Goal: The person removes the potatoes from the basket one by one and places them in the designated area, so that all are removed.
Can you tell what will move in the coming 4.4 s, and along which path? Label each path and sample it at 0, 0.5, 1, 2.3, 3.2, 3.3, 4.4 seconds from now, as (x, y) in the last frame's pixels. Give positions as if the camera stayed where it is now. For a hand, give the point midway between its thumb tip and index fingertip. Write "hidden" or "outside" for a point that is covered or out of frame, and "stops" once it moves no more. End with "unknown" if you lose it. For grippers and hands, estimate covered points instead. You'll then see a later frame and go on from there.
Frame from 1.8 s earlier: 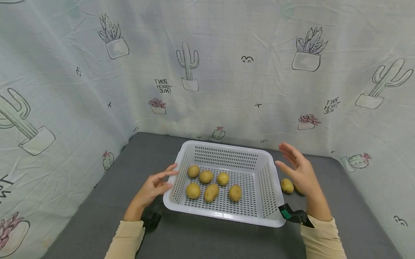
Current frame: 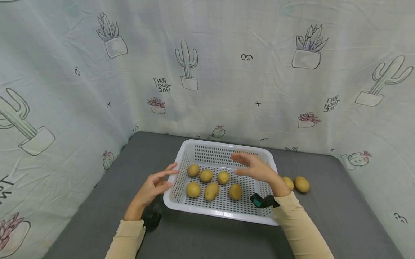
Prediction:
oval yellow-brown potato: (235, 191) (235, 191) (235, 191) (236, 192) (234, 192) (234, 191) (235, 179)
right hand: (230, 164) (232, 177) (231, 187) (231, 195) (230, 195) (229, 194) (229, 181)

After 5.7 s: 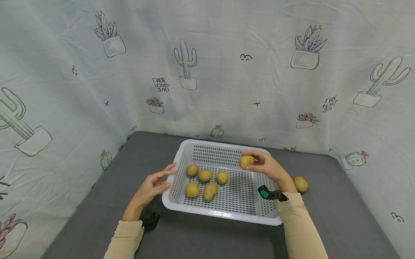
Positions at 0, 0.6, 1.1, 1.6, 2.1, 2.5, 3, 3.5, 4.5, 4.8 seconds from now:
oval yellow-brown potato: (246, 162) (256, 160) (269, 161) (287, 165) (304, 173) (315, 182) (319, 186) (320, 187) (318, 189) (317, 189)
right hand: (244, 162) (253, 159) (265, 159) (284, 164) (302, 171) (314, 179) (317, 181) (316, 183) (318, 186) (317, 186)

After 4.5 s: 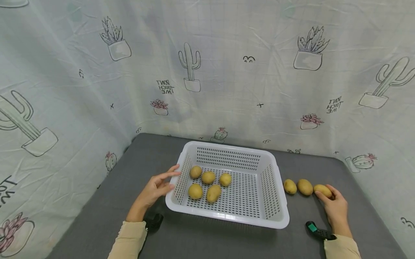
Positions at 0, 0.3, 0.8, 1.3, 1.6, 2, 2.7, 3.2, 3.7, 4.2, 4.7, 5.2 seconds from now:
right hand: (323, 189) (322, 189) (324, 189) (326, 189) (330, 190) (332, 190) (330, 178) (316, 166) (293, 157) (266, 147) (242, 141) (233, 148)

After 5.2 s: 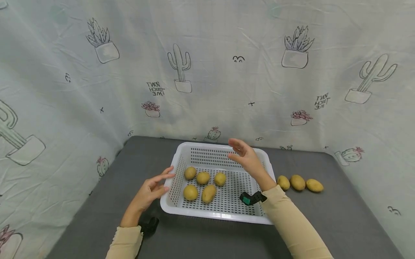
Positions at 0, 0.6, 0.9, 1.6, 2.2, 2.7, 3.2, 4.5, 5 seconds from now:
small round yellow potato: (220, 178) (220, 178) (220, 178) (221, 179) (221, 178) (220, 170) (225, 160) (257, 142) (286, 148)
right hand: (227, 147) (218, 161) (217, 170) (217, 178) (216, 179) (217, 170) (221, 161) (255, 141) (285, 146)

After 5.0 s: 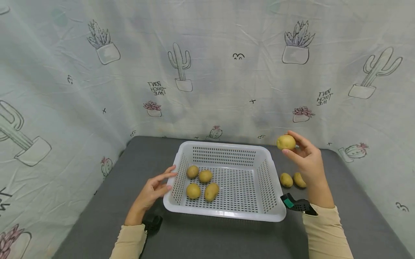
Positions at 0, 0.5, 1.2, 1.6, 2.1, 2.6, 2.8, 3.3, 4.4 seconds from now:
small round yellow potato: (286, 142) (315, 164) (335, 178) (336, 182) (335, 183) (333, 183) stops
right hand: (286, 141) (315, 162) (338, 176) (339, 181) (337, 182) (336, 181) (336, 181) (340, 182) (335, 164)

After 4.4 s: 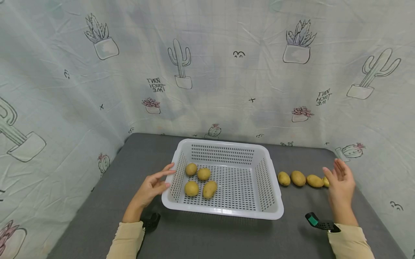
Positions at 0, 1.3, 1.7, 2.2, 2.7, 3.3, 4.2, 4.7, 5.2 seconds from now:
elongated yellow-brown potato: (210, 190) (210, 190) (210, 190) (210, 190) (210, 190) (210, 189) (210, 190) (210, 186) (209, 178)
right hand: (332, 164) (250, 137) (226, 145) (211, 166) (207, 182) (205, 188) (206, 192) (205, 189) (205, 180)

